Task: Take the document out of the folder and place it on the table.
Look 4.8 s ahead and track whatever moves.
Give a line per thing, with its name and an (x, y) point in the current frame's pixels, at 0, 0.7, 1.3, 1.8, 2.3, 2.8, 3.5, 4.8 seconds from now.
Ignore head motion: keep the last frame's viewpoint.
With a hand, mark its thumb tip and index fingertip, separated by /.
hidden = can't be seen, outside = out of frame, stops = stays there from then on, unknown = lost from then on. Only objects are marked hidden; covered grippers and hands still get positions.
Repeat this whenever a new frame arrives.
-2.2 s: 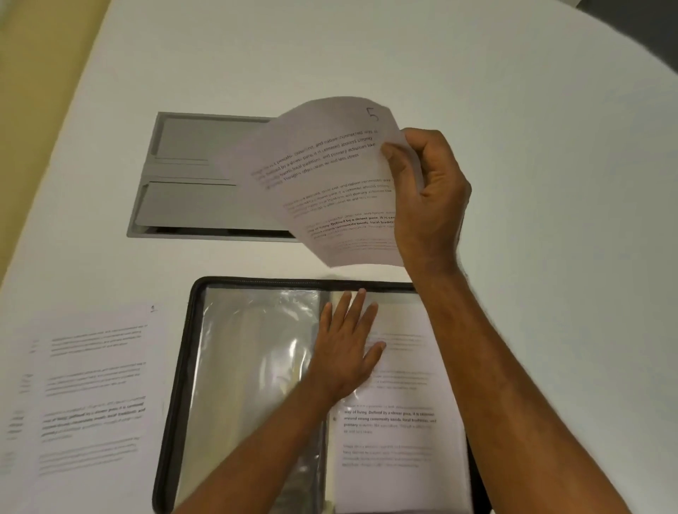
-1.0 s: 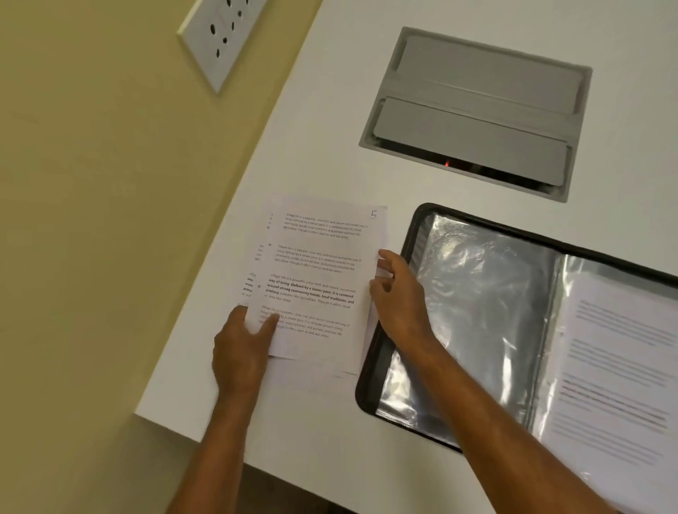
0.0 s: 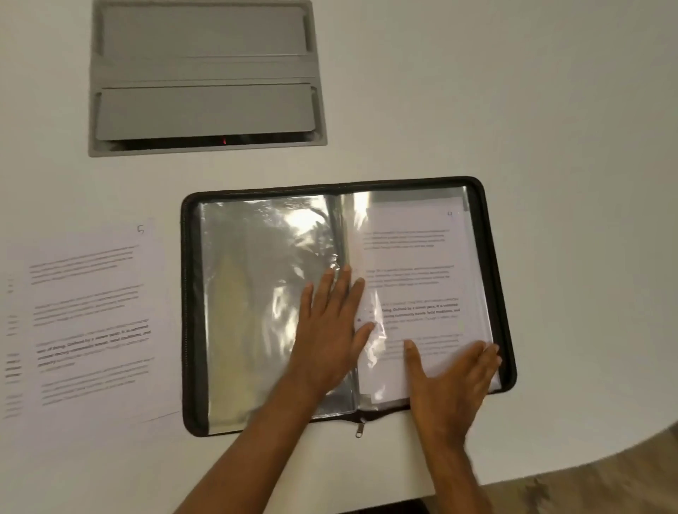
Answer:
clear plastic sleeve: (421, 294) (284, 299) (282, 309) stops
clear plastic sleeve: hidden (426, 293) (426, 293) (412, 289) (418, 290) (425, 280) (420, 279) (417, 287)
left hand: (367, 322)/(353, 280) (257, 264)/(237, 233) (373, 315)/(367, 274) (358, 317)/(348, 275) (369, 262)/(362, 247) (398, 193)/(392, 183) (395, 193)/(395, 190) (412, 221)/(410, 220)
right hand: (412, 344)/(484, 343) (310, 379)/(323, 329) (416, 359)/(490, 348) (411, 358)/(446, 325) (456, 273)/(465, 279) (470, 277)/(466, 286) (476, 270)/(470, 271) (479, 274)/(473, 270)

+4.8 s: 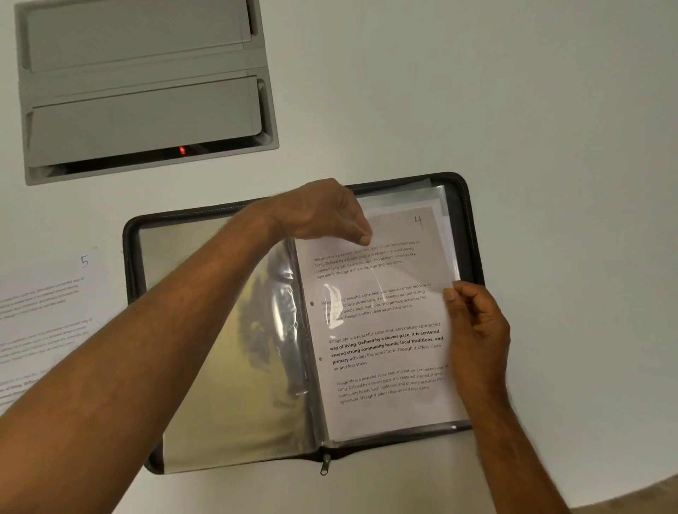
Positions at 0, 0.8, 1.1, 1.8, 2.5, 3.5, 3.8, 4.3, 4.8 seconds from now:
printed sheet numbered 4: (381, 320) (360, 214) (363, 209) (351, 100) (299, 121) (60, 361) stops
clear plastic sleeve: (381, 313) (376, 307) (379, 314) (393, 321) (391, 321) (391, 321) (391, 321) (403, 313) (327, 313)
left hand: (369, 239)/(370, 236) (329, 99)/(341, 86) (335, 103)/(341, 82) (381, 254)/(364, 217) (217, 227)/(230, 215) outside/(13, 453) (15, 478)/outside (300, 376)/(287, 335) (238, 354)/(251, 320)
right hand: (454, 297)/(449, 290) (423, 193)/(443, 177) (399, 128)/(398, 135) outside/(402, 11) (365, 50)/(363, 52) (89, 360)/(78, 325) (173, 358)/(174, 327) (388, 401)/(472, 401) (311, 413)/(316, 374)

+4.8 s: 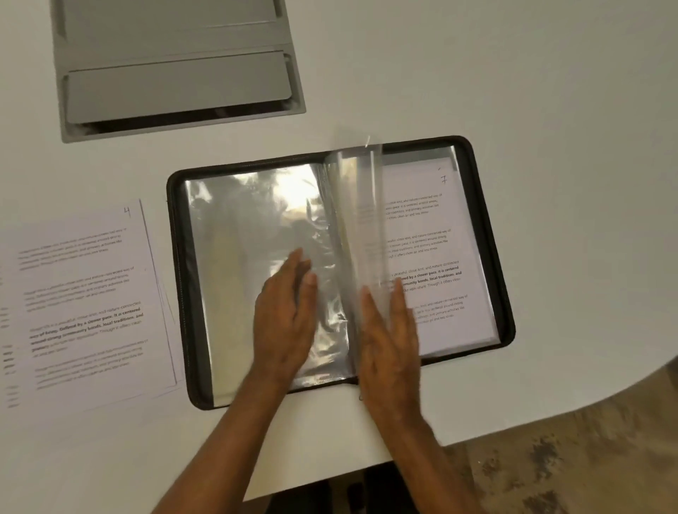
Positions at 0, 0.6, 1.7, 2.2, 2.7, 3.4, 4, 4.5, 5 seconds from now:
printed sheet numbered 7: (429, 260) (429, 260) (411, 256) (389, 247) (386, 245) (413, 249) (422, 252) stops
clear plastic sleeve: (360, 249) (288, 282) stops
clear plastic sleeve: (429, 254) (429, 254) (410, 252) (386, 239) (386, 239) (414, 239) (425, 239) (425, 235) (430, 234)
left hand: (300, 265)/(299, 249) (213, 271)/(198, 263) (387, 281)/(364, 237) (388, 220)/(341, 176) (385, 116)/(377, 120) (399, 150)/(388, 156) (400, 148)/(394, 146) (414, 121)/(391, 171) (425, 139)/(412, 175)
right hand: (356, 328)/(362, 289) (387, 315)/(436, 287) (421, 297)/(462, 277) (415, 218)/(429, 203) (421, 188)/(432, 176) (460, 186)/(460, 190) (476, 191)/(480, 190) stops

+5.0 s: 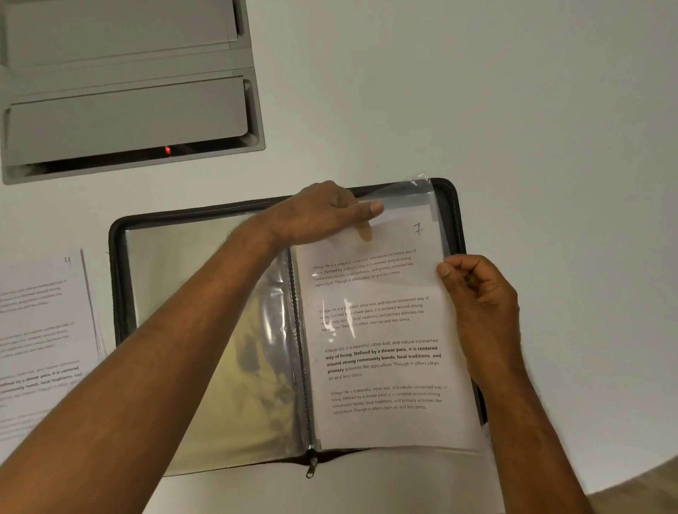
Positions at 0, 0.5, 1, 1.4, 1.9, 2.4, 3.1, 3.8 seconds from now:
printed sheet numbered 7: (381, 326) (379, 304) (375, 285) (373, 279) (368, 213) (350, 121) outside (194, 262)
clear plastic sleeve: (381, 318) (380, 310) (378, 308) (379, 304) (380, 309) (371, 304) (382, 318) (382, 318)
left hand: (383, 203)/(372, 238) (372, 209)/(373, 217) (356, 170)/(358, 167) (362, 173)/(359, 178) (359, 92)/(360, 105) outside outside (6, 191)/outside
right hand: (447, 268)/(444, 266) (449, 271)/(443, 264) (450, 269)/(443, 264) (449, 268)/(444, 264) (444, 269)/(441, 261) (433, 275)/(432, 266) (384, 179)/(450, 132) (231, 268)/(236, 247)

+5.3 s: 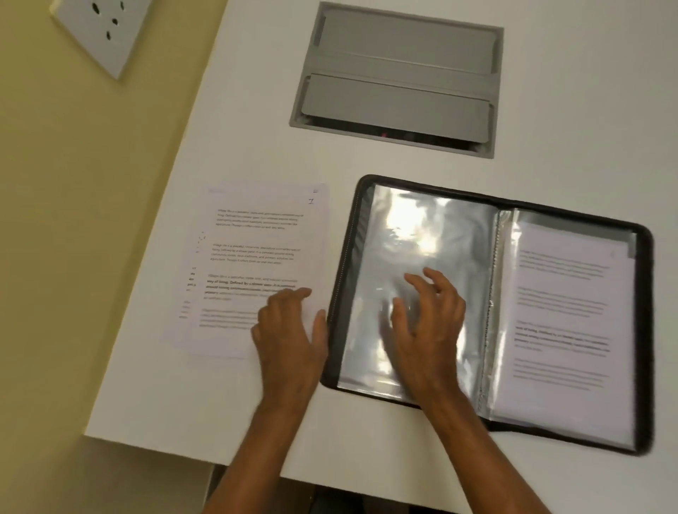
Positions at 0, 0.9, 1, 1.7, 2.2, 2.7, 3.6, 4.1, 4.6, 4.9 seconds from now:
printed sheet numbered 6: (567, 329) (567, 329) (567, 329) (567, 329) (567, 329) (558, 318) (583, 320) (579, 320) (575, 318) (571, 321)
clear plastic sleeve: (567, 323) (555, 321) (551, 319) (419, 288) (418, 313) stops
clear plastic sleeve: hidden hidden hidden (596, 326) (596, 326) (588, 313) (615, 312) (617, 309) (610, 308) (601, 312)
left hand: (319, 315)/(306, 293) (514, 354)/(508, 308) (515, 353)/(509, 308) (451, 252)/(431, 220) (532, 340)/(525, 292) (529, 342)/(521, 294) (594, 221)/(584, 203) (598, 222)/(595, 222) (596, 213)/(582, 213) (576, 235)/(576, 230)
right hand: (398, 302)/(409, 278) (562, 381)/(620, 384) (557, 379)/(598, 366) (465, 364)/(489, 321) (559, 384)/(641, 404) (556, 381)/(597, 371) (640, 320)/(634, 335) (656, 301)/(651, 301) stops

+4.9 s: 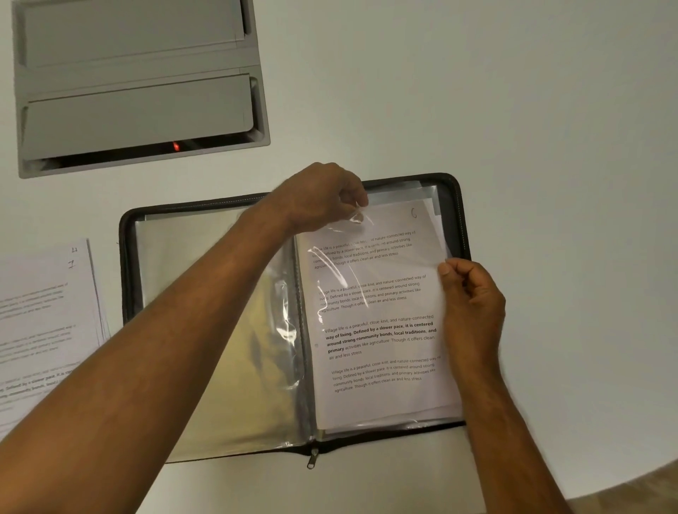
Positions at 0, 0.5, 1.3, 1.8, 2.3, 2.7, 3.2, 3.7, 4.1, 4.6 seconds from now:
printed sheet numbered 6: (377, 312) (370, 252) (360, 155) (359, 100) (327, 27) (271, 201) (147, 308) (16, 379) (27, 375) (27, 375)
clear plastic sleeve: (377, 306) (375, 304) (376, 305) (374, 314) (372, 318) (360, 347) stops
left hand: (361, 215)/(363, 207) (353, 149)/(352, 153) (337, 12)/(337, 21) outside outside outside (26, 351)/(13, 330) outside (33, 426)/outside (278, 422)/(283, 373)
right hand: (450, 268)/(443, 266) (438, 275)/(444, 263) (439, 273)/(436, 253) (431, 277)/(441, 252) (428, 291)/(439, 260) (334, 285)/(370, 231) (188, 350)/(190, 331) (95, 407)/(103, 372) (232, 376)/(253, 342) (379, 393)/(460, 388)

